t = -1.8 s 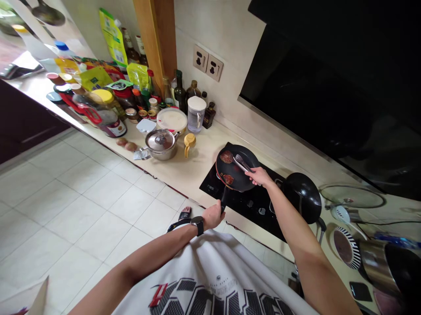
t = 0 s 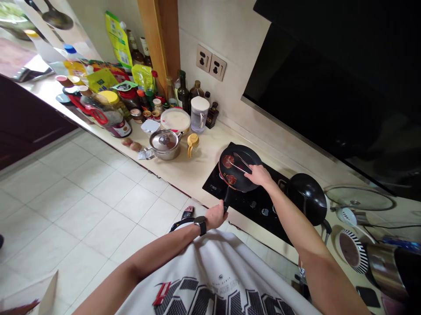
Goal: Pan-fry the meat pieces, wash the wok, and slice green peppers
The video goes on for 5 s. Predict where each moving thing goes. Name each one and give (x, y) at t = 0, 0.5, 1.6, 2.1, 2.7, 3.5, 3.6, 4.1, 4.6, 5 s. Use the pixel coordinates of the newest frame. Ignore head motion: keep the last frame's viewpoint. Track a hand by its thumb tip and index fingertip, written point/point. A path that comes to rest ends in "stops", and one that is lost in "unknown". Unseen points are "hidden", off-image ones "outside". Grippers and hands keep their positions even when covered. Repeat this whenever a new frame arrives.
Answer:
right hand: (245, 174)/(249, 170) (245, 173)/(248, 169) (242, 170)/(246, 166) (245, 171)/(249, 166) (255, 174)/(260, 168) (246, 170)/(250, 161) (245, 171)/(249, 162) (247, 174)/(251, 164) (255, 176)/(258, 166) (250, 170)/(253, 159)

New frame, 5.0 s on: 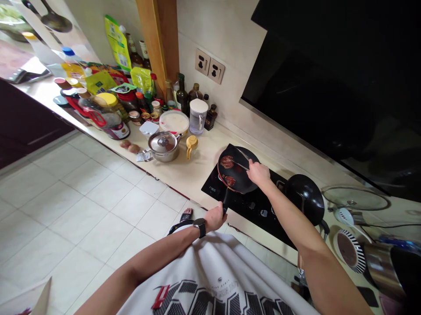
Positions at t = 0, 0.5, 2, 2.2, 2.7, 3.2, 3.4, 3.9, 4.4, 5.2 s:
metal kitchen tongs: (242, 161) (241, 163) (247, 168) (244, 173) (239, 172) (257, 176) (257, 175) (249, 169) (249, 188) (237, 186)
larger meat piece: (227, 162) (227, 162) (227, 162) (227, 162) (228, 162) (239, 161) stops
smaller meat piece: (230, 181) (230, 181) (230, 181) (230, 181) (230, 181) (230, 181) (230, 181) (230, 181) (230, 181) (228, 171)
right hand: (249, 172)/(253, 161) (246, 172)/(249, 161) (254, 180)/(257, 168) (258, 186)/(254, 175) (250, 185)/(246, 175) (259, 184)/(258, 185) (259, 186)/(259, 184) (253, 180)/(257, 174) (263, 198)/(257, 186) (249, 199)/(245, 189)

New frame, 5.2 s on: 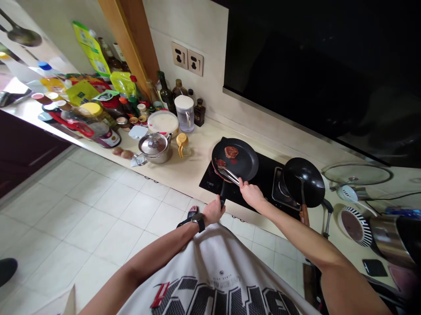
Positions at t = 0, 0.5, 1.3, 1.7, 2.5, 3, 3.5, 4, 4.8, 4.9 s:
metal kitchen tongs: (232, 177) (252, 178) (245, 176) (249, 178) (255, 169) (261, 175) (259, 176) (262, 175) (259, 174) (263, 174)
smaller meat piece: (221, 164) (231, 165) (229, 168) (235, 171) (244, 162) (243, 171) stops
right hand: (245, 188)/(240, 179) (254, 188)/(253, 186) (252, 188)/(252, 182) (256, 189)/(256, 183) (260, 179)/(262, 177) (264, 183)/(265, 182) stops

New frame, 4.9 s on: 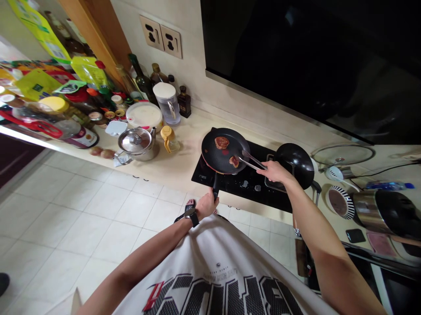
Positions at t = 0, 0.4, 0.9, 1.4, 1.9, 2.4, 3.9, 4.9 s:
metal kitchen tongs: (254, 163) (250, 164) (245, 163) (245, 166) (245, 164) (244, 166) (236, 154) (235, 149)
smaller meat piece: (234, 161) (233, 163) (224, 164) (226, 167) (226, 167) (226, 167) (232, 165) (232, 165)
right hand: (256, 172)/(256, 170) (256, 172)/(257, 170) (253, 172)/(252, 165) (252, 174)/(251, 168) (253, 172)/(250, 167) (253, 173)/(251, 165) (247, 166)/(247, 155) (240, 160)/(239, 156)

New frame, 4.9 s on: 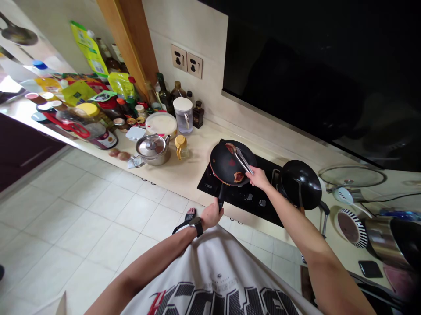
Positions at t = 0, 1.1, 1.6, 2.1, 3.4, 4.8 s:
metal kitchen tongs: (243, 162) (246, 164) (246, 160) (249, 170) (256, 171) (251, 168)
larger meat piece: (231, 148) (235, 152) (237, 149) (237, 153) stops
right hand: (246, 173)/(246, 169) (256, 176)/(253, 166) (248, 170)/(247, 169) (257, 182)/(259, 172) (256, 179)/(256, 180) (255, 182)/(257, 175)

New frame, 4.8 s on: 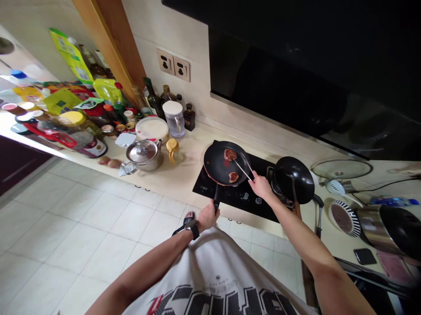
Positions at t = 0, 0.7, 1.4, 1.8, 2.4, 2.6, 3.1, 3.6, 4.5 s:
metal kitchen tongs: (245, 167) (238, 159) (240, 160) (238, 158) (240, 158) (241, 160) (245, 161) (245, 161) (248, 175)
right hand: (250, 181)/(251, 173) (247, 169)/(248, 160) (251, 171)/(249, 162) (250, 168)/(247, 160) (248, 170)/(249, 159) (245, 171)/(250, 159) (249, 172)/(253, 160) (250, 173)/(255, 162) (257, 186)/(257, 172)

